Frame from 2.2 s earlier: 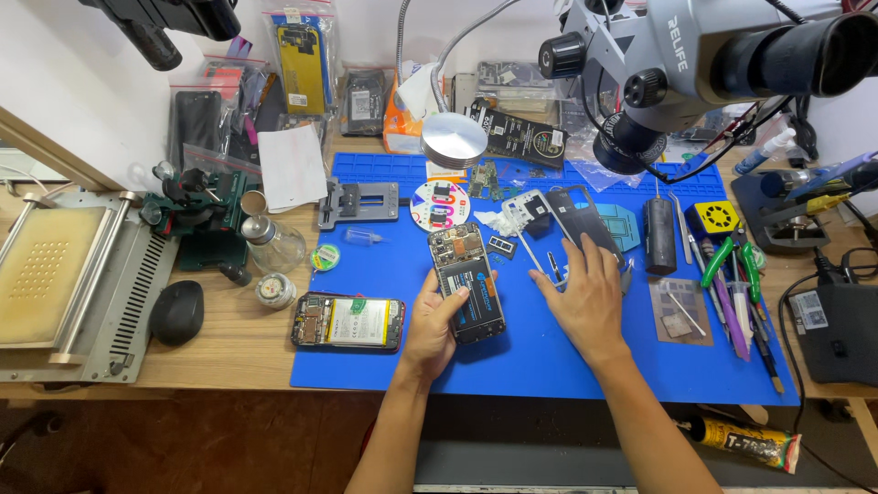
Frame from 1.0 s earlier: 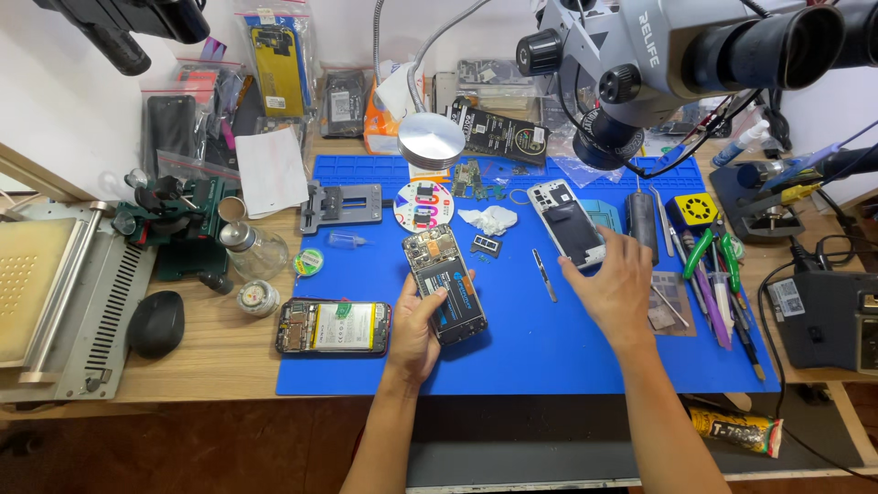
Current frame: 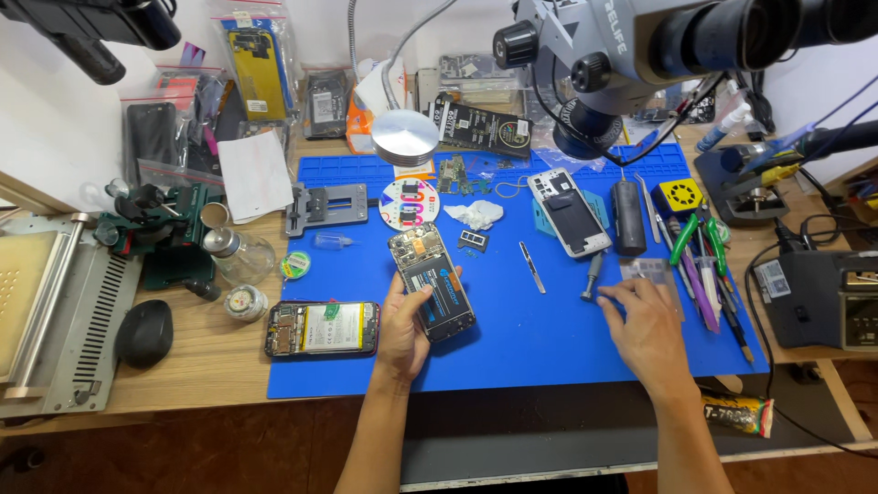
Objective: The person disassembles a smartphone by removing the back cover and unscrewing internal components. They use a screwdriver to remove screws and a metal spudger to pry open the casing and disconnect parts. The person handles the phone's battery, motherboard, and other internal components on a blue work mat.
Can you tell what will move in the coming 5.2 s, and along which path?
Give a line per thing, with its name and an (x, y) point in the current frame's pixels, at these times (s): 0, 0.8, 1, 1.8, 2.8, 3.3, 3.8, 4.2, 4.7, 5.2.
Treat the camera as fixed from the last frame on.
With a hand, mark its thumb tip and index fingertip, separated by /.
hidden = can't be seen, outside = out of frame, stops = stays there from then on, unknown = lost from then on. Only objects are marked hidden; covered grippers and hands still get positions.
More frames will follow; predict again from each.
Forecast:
gray-handled screwdriver: (593, 274) (642, 264) stops
left hand: (433, 287)/(425, 256) (426, 286)/(420, 252) (422, 284)/(419, 252) (409, 283)/(417, 251) (431, 294)/(424, 252) stops
right hand: (602, 300)/(602, 294) (616, 284)/(614, 280) (601, 277)/(601, 273) (422, 212)/(415, 205) (471, 280)/(465, 259) (477, 276)/(469, 262) (477, 219)/(461, 239) (463, 222)/(450, 242) (453, 221)/(445, 245) (443, 213)/(438, 237)

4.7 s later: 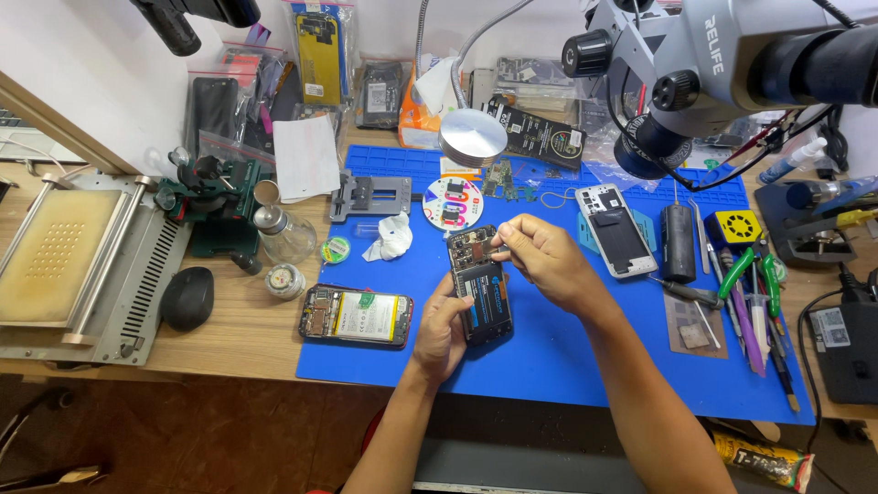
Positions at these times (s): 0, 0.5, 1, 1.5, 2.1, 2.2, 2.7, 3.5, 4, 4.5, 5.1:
opened smartphone with exposed motherboard: (480, 283) (479, 284) (478, 285) (478, 285) (463, 275) (461, 270) (465, 272) (472, 274) (473, 275) (477, 276) (483, 267)
black phone battery with blue label: (483, 295) (482, 295) (482, 296) (482, 295) (470, 285) (467, 281) hidden hidden hidden hidden hidden
left hand: (473, 297)/(475, 256) (475, 298)/(476, 255) (477, 298)/(473, 251) (485, 296)/(473, 250) (470, 286)/(456, 241) (472, 287)/(456, 247) (474, 293)/(464, 258) (478, 297)/(470, 255) (478, 298)/(470, 256) (482, 298)/(476, 258) (490, 296)/(473, 239)
right hand: (503, 226)/(491, 249) (494, 216)/(485, 240) (493, 217)/(483, 239) (492, 213)/(483, 235) (484, 247)/(479, 246) (481, 249)/(476, 251) (477, 254)/(479, 255) (481, 257)/(483, 256) (479, 257)/(483, 257) (483, 259)/(490, 259) (496, 280)/(489, 271)

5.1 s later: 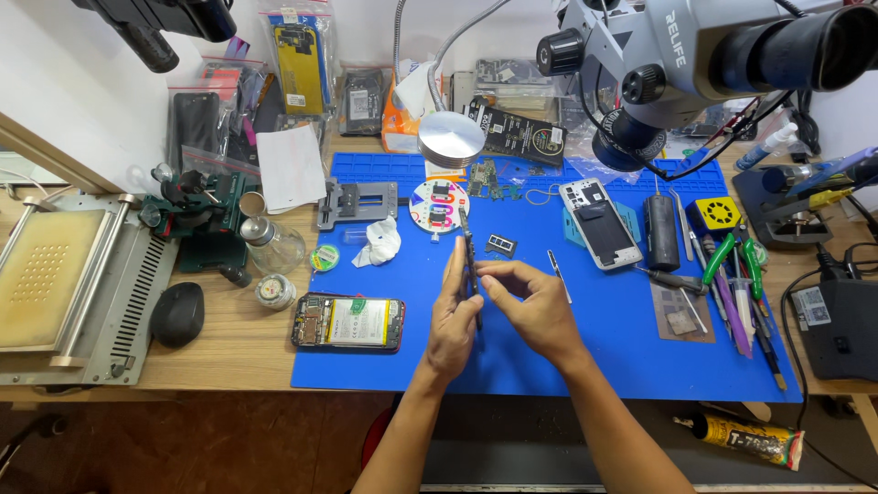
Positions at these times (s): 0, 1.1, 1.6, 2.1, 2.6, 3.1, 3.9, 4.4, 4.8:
opened smartphone with exposed motherboard: (471, 269) (488, 263) (489, 264) (467, 276) (472, 276) (473, 274) (481, 281) stops
left hand: (479, 297)/(459, 242) (507, 296)/(466, 238) (509, 297)/(463, 238) (467, 298)/(472, 255) (484, 302)/(474, 254) (482, 299)/(474, 253) (483, 308)/(486, 260) (485, 306)/(487, 259) (481, 308)/(480, 262)
right hand: (483, 281)/(476, 273) (505, 279)/(512, 277) (509, 281)/(511, 278) (523, 247)/(515, 246) (491, 265)/(512, 282) (492, 262)/(515, 283) (502, 269)/(520, 280) (504, 272)/(519, 281) (501, 270)/(506, 276)

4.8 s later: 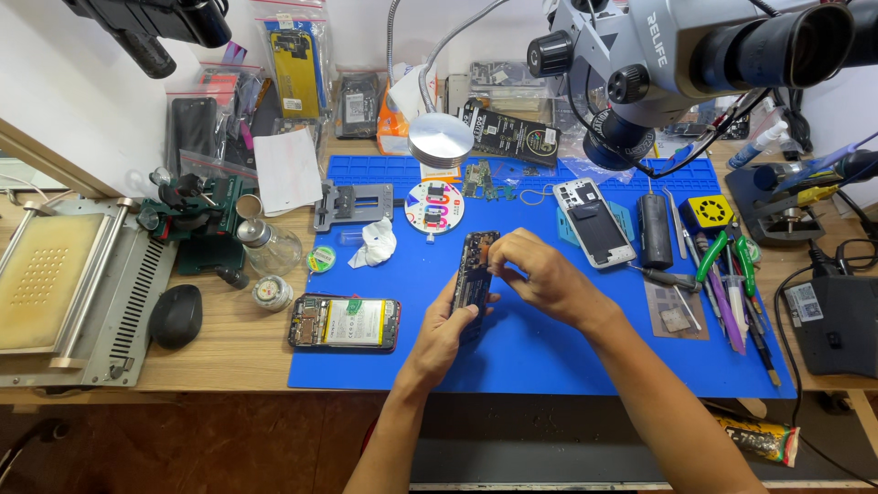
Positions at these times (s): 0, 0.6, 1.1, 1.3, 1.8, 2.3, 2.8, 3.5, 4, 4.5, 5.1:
opened smartphone with exposed motherboard: (475, 281) (466, 275) (469, 276) (470, 276) (475, 280) (456, 275) (460, 283) (452, 289) (462, 285) (492, 262) (490, 265)
black phone battery with blue label: (473, 291) hidden hidden hidden hidden (461, 287) (465, 294) (455, 300) (466, 296) (492, 275) (488, 276)
left hand: (475, 306)/(474, 261) (476, 297)/(468, 253) (472, 298)/(466, 251) (473, 298)/(468, 252) (476, 302)/(473, 256) (470, 289)/(473, 265) (478, 303)/(475, 279) (448, 290)/(454, 260) (420, 275)/(461, 250) (471, 300)/(470, 290) (458, 298)/(458, 299)
right hand: (494, 269)/(498, 274) (478, 260)/(480, 255) (477, 263)/(482, 257) (476, 262)/(483, 258) (477, 267)/(487, 263) (471, 264)/(469, 252) (479, 260)/(480, 257) (575, 272)/(572, 268) (478, 315)/(479, 295) (492, 299)/(502, 288) (487, 305)/(497, 295)

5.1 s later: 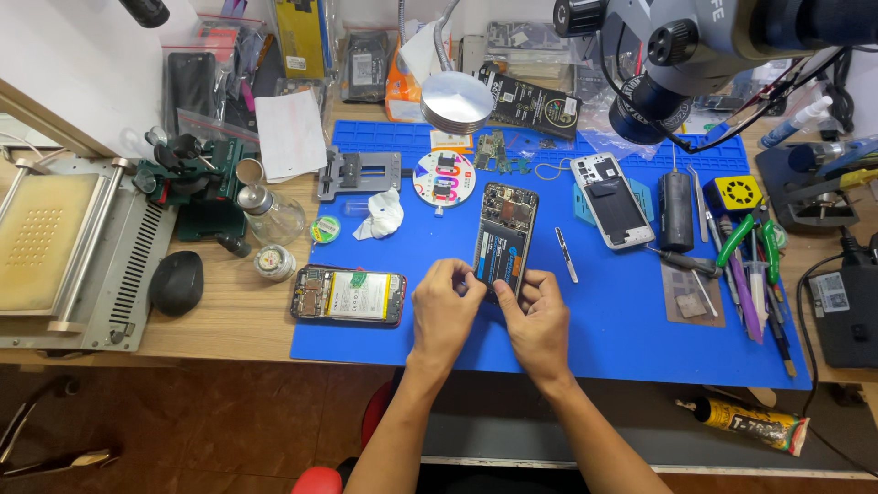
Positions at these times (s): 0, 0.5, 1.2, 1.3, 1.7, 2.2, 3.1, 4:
opened smartphone with exposed motherboard: (503, 242) (506, 243) (486, 250) (485, 249) (484, 249) (478, 247) (454, 283) (437, 269)
thin metal spudger: (567, 254) (567, 254) (567, 254) (567, 254) (567, 254) (567, 254) (567, 254) (550, 267)
black phone battery with blue label: (501, 254) (504, 254) (490, 261) (489, 260) (487, 260) (483, 258) (464, 295) (447, 279)
left hand: (469, 275)/(468, 276) (469, 280)/(481, 264) (472, 263)/(477, 240) (471, 264)/(476, 241) (476, 267)/(478, 245) (473, 268)/(473, 248) (472, 273)/(474, 245) (443, 255)/(446, 227)
right hand: (499, 283)/(509, 274) (506, 279)/(515, 265) (513, 270)/(508, 253) (519, 263)/(519, 243) (505, 259)/(503, 253) (504, 258)/(502, 255) (486, 277)/(490, 282) (569, 274)/(561, 258)

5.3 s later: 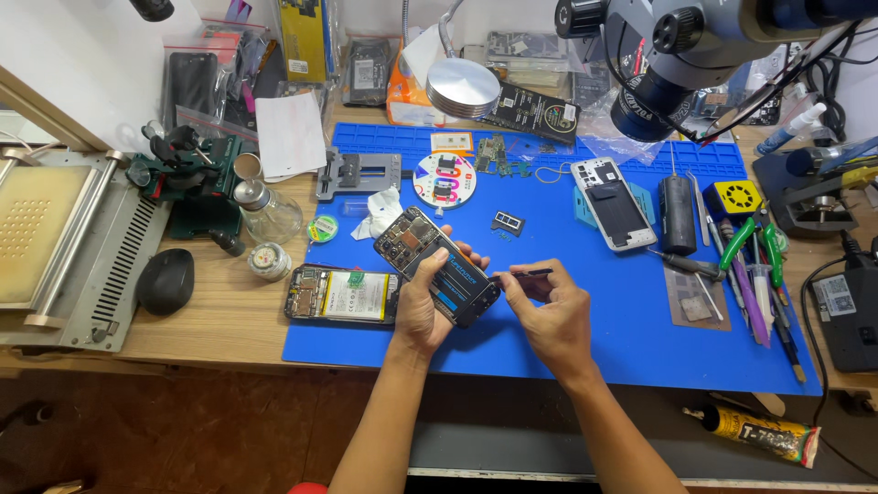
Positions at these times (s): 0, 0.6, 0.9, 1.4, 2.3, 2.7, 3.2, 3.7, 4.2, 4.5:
opened smartphone with exposed motherboard: (435, 268) (432, 267) (434, 265) (437, 266) (442, 279) (443, 276) (432, 269) (441, 273) (461, 264) (462, 263)
thin metal spudger: (525, 273) (518, 291) (519, 290) (527, 272) (512, 276) (594, 269) stops
black phone battery with blue label: (447, 279) (444, 277) (446, 276) (448, 277) (450, 291) (456, 291) (474, 294) (591, 228) (616, 209) (616, 211)
left hand: (448, 252)/(451, 227) (446, 253)/(445, 229) (451, 256)/(447, 228) (452, 255)/(452, 228) (430, 265)/(466, 243) (434, 264)/(466, 238) (422, 263)/(447, 236) (429, 250)/(450, 224) (476, 264)/(473, 235) (438, 247)/(465, 226)
right hand: (502, 277)/(510, 272) (494, 284)/(502, 284) (493, 284)/(500, 287) (500, 276)/(507, 272) (496, 283)/(497, 276) (514, 295)/(518, 268) (474, 306)/(477, 303) (599, 233)/(602, 231) (616, 222)/(624, 209) (605, 222)/(622, 209)

